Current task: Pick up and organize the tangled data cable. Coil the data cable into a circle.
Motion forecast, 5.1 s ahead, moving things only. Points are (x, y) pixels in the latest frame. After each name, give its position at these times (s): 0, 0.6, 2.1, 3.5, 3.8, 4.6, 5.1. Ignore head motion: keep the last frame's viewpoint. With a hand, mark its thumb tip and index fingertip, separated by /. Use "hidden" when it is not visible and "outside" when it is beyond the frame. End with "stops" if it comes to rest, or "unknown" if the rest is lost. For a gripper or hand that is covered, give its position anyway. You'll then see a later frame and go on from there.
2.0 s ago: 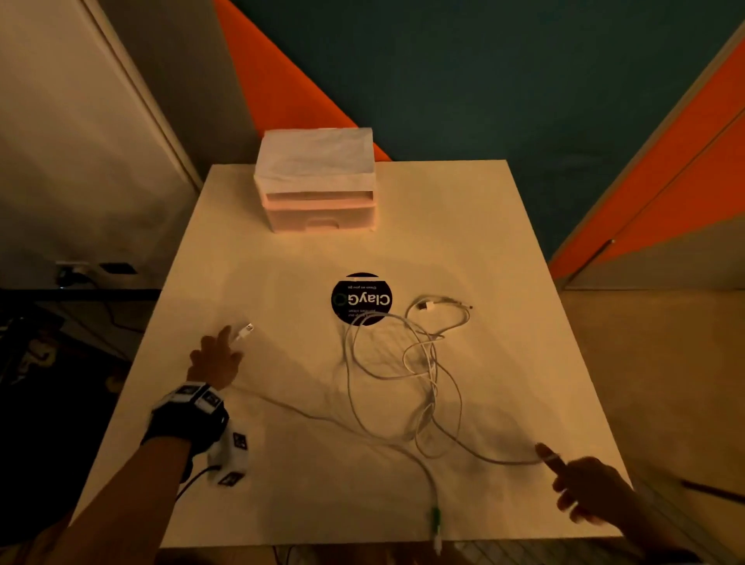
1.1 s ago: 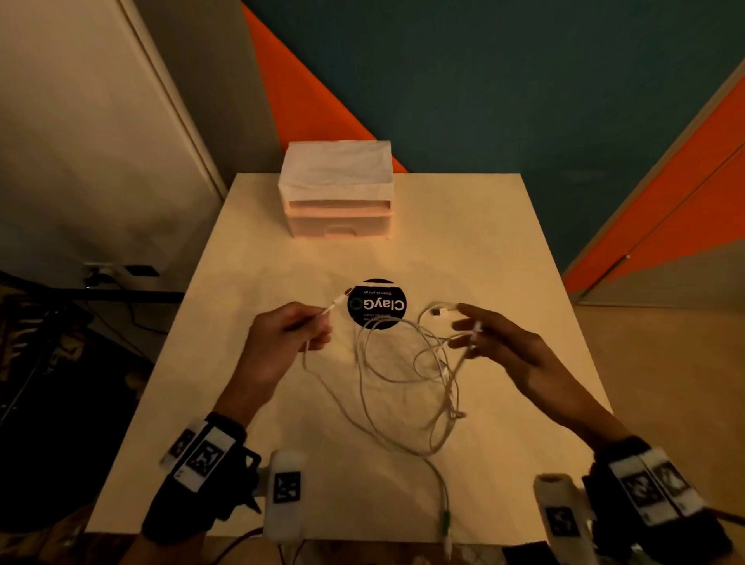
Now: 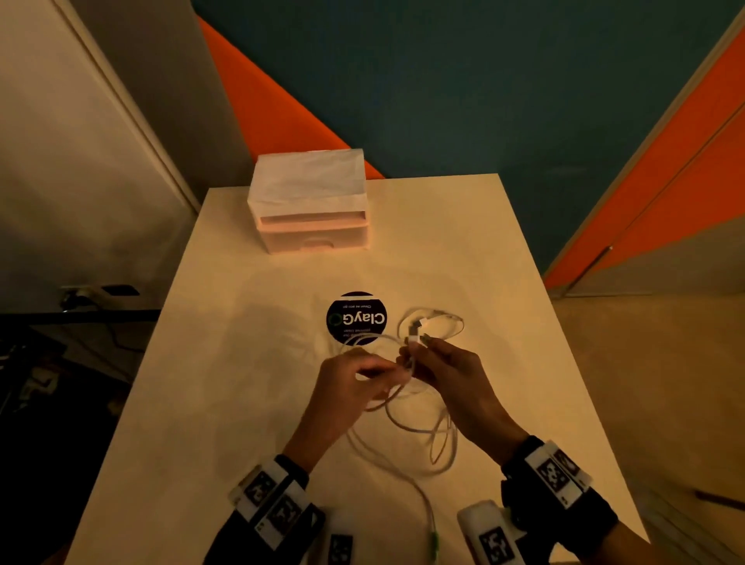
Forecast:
bunch of white data cables: (413, 390) (448, 409) (376, 372) (314, 356) (301, 347) (404, 357) (391, 365)
left hand: (401, 365)/(401, 359) (422, 333)/(413, 323) (403, 438)/(403, 383) (82, 372)/(64, 375) (88, 366)/(64, 367) (391, 371)/(392, 376) (376, 379)/(379, 362)
right hand: (419, 345)/(407, 348) (476, 358)/(458, 356) (360, 344)/(347, 370) (449, 294)/(450, 317) (409, 309)/(406, 322) (445, 285)/(450, 315) (404, 337)/(416, 342)

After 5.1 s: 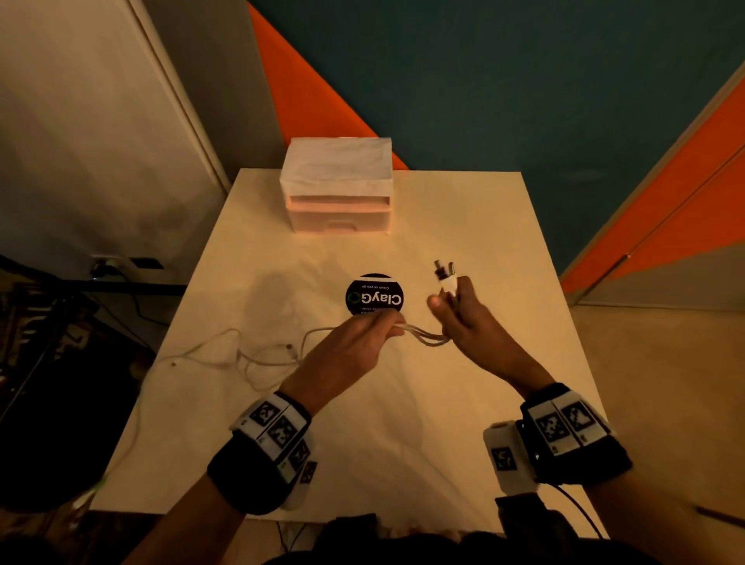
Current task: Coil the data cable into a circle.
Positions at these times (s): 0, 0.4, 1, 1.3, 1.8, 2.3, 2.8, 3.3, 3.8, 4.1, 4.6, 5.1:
bunch of white data cables: (413, 331) (415, 326) (419, 318) (419, 324) (422, 328) (439, 321) (437, 330) (434, 348) (433, 354) (442, 344) (457, 316) (438, 323)
left hand: (402, 334)/(405, 321) (412, 317)/(416, 298) (404, 322)/(397, 322) (379, 335)/(370, 348) (412, 334)/(410, 356) (378, 357)/(373, 322) (399, 358)/(406, 360) (400, 343)/(398, 376) (389, 358)/(385, 348) (400, 347)/(404, 349) (414, 379)/(419, 359) (391, 316)/(402, 327)
right hand: (431, 299)/(441, 307) (406, 347)/(413, 343) (428, 320)/(419, 343) (448, 322)/(427, 332) (423, 318)/(397, 325) (464, 283)/(436, 304) (471, 280)/(454, 294) (473, 294)/(455, 307) (449, 308)/(440, 325) (477, 285)/(462, 302) (508, 252)/(489, 264) (458, 278)/(450, 291)

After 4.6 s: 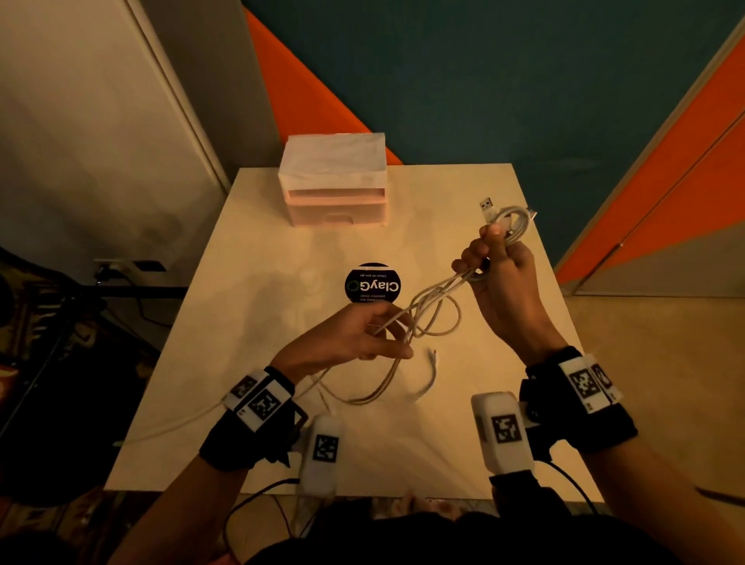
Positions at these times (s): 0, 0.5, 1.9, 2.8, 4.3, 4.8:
bunch of white data cables: (448, 287) (431, 294) (456, 299) (442, 301) (418, 309) (413, 307)
left hand: (410, 347)/(415, 329) (387, 290)/(397, 299) (392, 290)/(396, 299) (353, 285)/(348, 264) (394, 282)/(389, 304) (379, 314)/(389, 311)
right hand: (494, 226)/(477, 237) (448, 250)/(441, 263) (495, 239)/(485, 259) (483, 237)/(476, 262) (429, 282)/(430, 287) (429, 289)/(422, 284)

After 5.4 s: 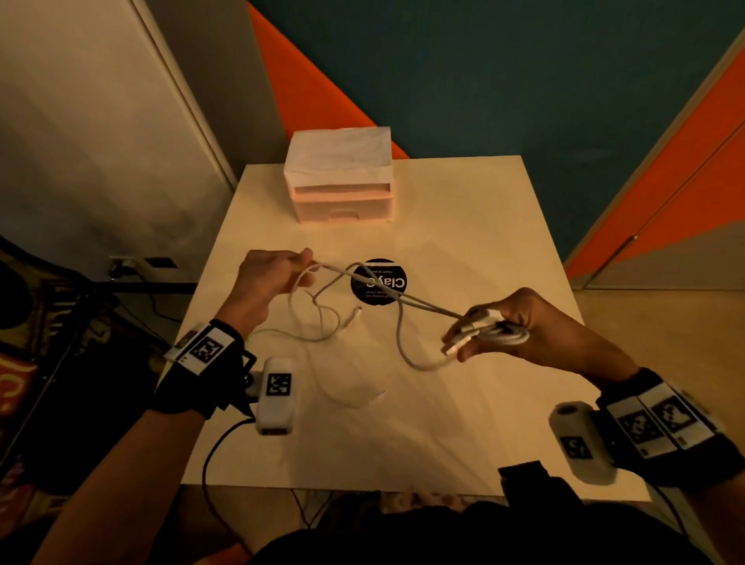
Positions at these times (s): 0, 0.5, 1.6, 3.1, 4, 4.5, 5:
bunch of white data cables: (413, 305) (457, 291) (495, 268) (520, 243) (455, 287) (452, 303) (418, 278)
left hand: (313, 249)/(318, 261) (281, 321)/(267, 317) (374, 304)/(366, 322) (466, 314)/(443, 315) (291, 229)/(334, 252) (311, 267)/(329, 268) (373, 247)/(374, 246)
right hand: (460, 356)/(440, 334) (575, 199)/(566, 226) (626, 162)/(604, 190) (596, 141)/(573, 177) (493, 238)/(486, 269) (530, 256)/(524, 282) (416, 292)/(419, 294)

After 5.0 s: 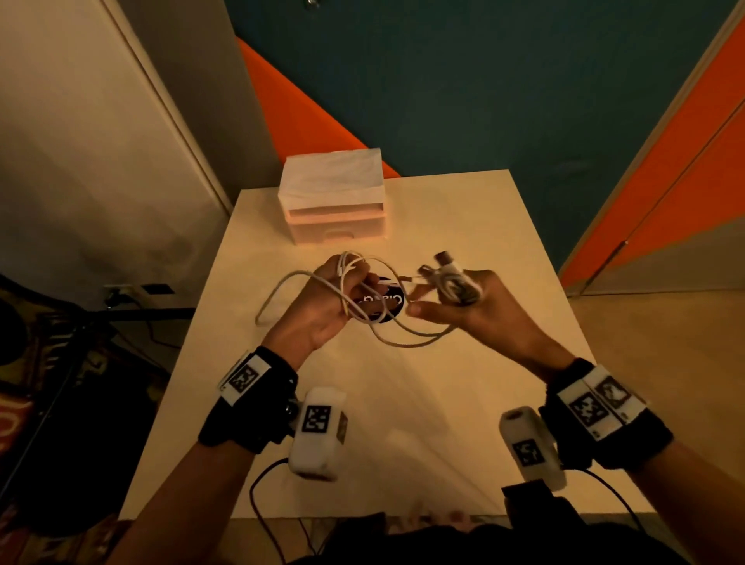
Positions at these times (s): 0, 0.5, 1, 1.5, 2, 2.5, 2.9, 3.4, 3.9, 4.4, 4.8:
bunch of white data cables: (413, 297) (408, 293) (473, 306) (468, 253) (484, 295) (504, 289) (465, 259) (472, 282) (424, 302) (443, 288) (442, 272)
left hand: (367, 268)/(369, 268) (349, 291)/(349, 282) (235, 343)/(231, 345) (456, 321)/(455, 297) (266, 308)/(275, 320) (246, 400)/(236, 359) (454, 299)/(443, 254) (398, 338)/(399, 354) (403, 304)/(403, 304) (381, 303)/(366, 300) (399, 328)/(392, 343)
right hand: (411, 312)/(415, 314) (421, 290)/(428, 298) (508, 263)/(494, 264) (457, 239)/(439, 238) (549, 214)/(543, 226) (571, 190)/(571, 206) (450, 207)/(451, 235) (485, 215)/(486, 249) (401, 333)/(397, 296) (443, 294)/(449, 322) (436, 279)/(430, 308)

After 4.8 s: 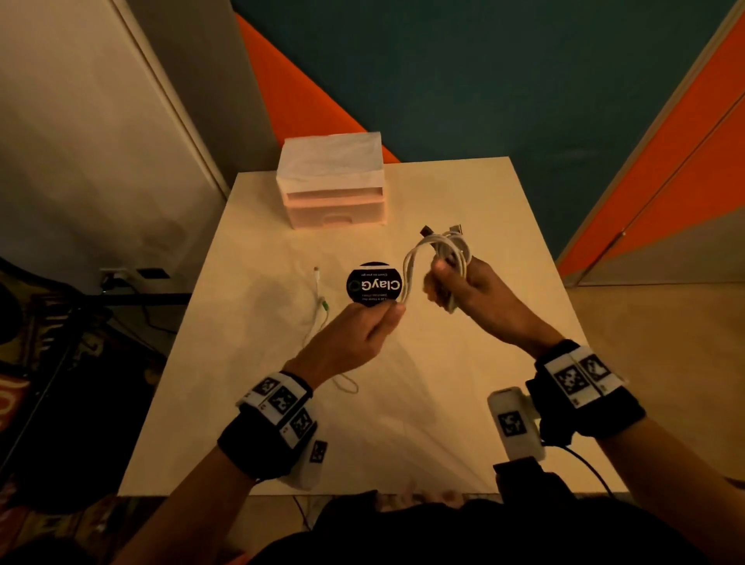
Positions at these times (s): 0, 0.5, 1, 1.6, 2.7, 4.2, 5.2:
bunch of white data cables: (442, 254) (450, 245) (435, 278) (429, 305) (425, 268) (439, 306) (409, 289)
left hand: (399, 308)/(391, 324) (390, 324)/(383, 347) (371, 299)/(368, 310) (392, 279)/(381, 293) (389, 315)/(384, 346) (376, 307)/(369, 326) (386, 287)/(396, 284)
right hand: (437, 260)/(430, 290) (433, 240)/(433, 233) (412, 289)/(425, 255) (404, 301)/(406, 326) (408, 251)/(400, 264) (419, 301)/(425, 325) (393, 288)/(385, 282)

